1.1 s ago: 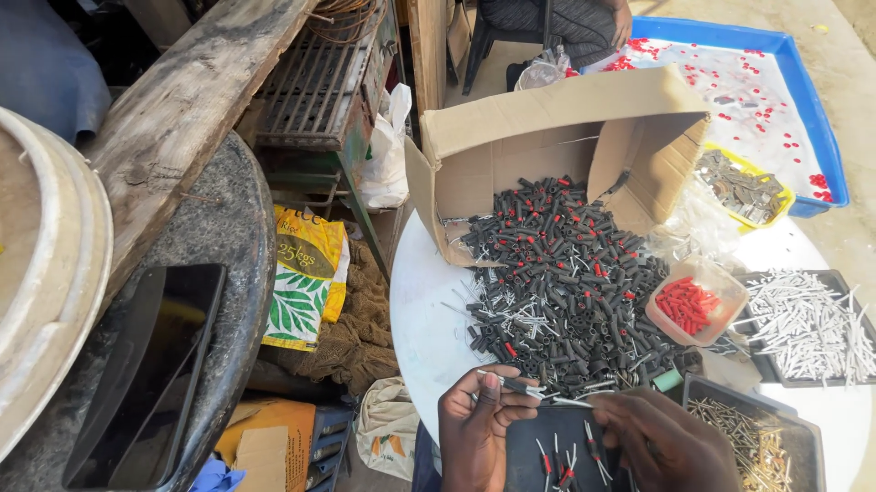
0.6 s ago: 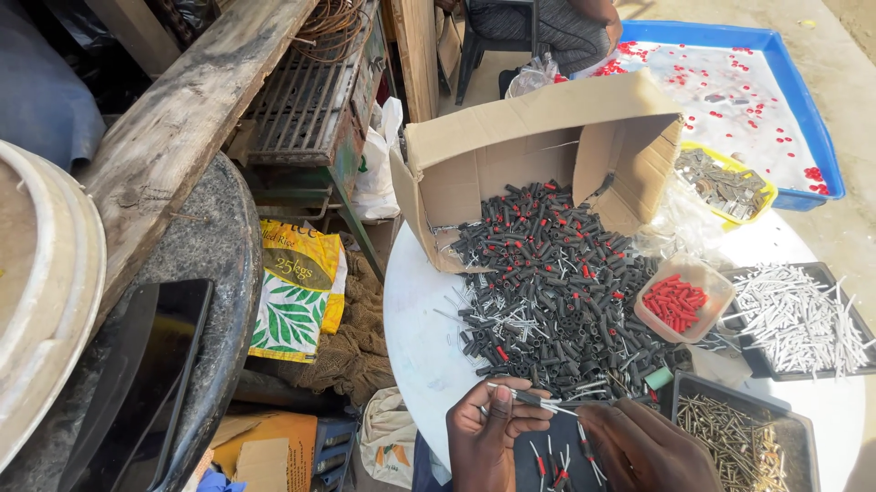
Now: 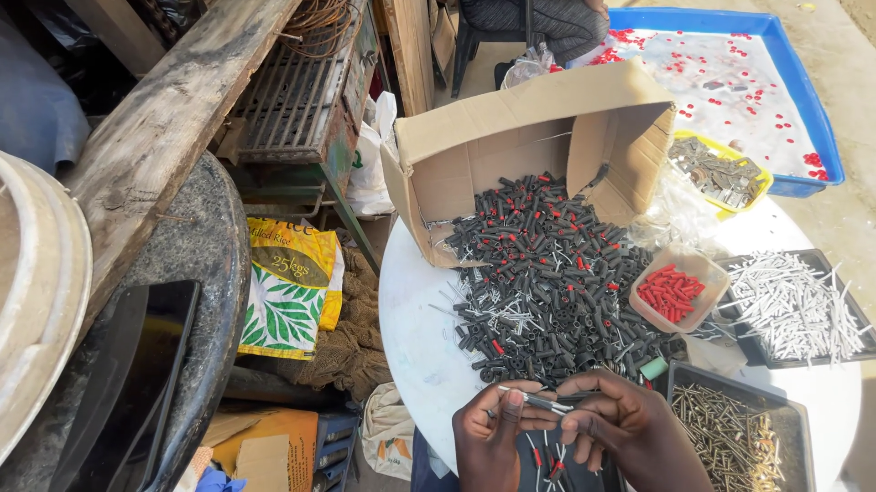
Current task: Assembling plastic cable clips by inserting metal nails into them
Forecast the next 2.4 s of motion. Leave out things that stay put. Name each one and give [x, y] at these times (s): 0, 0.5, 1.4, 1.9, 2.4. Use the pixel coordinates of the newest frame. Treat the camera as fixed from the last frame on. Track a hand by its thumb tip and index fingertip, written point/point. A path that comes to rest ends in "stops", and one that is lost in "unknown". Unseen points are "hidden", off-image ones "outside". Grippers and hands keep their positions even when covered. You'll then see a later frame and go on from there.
bunch of black sleeves with white pins: [539, 402] [537, 403] [571, 469] [555, 456] [516, 445]
left hand: [518, 388]/[540, 388] [519, 391]/[536, 389] [582, 443]/[576, 452] [551, 432]/[548, 442] [513, 413]/[521, 430]
right hand: [569, 414]/[559, 399] [572, 417]/[568, 398] [580, 466]/[575, 454] [615, 451]/[619, 428] [819, 436]/[835, 452]

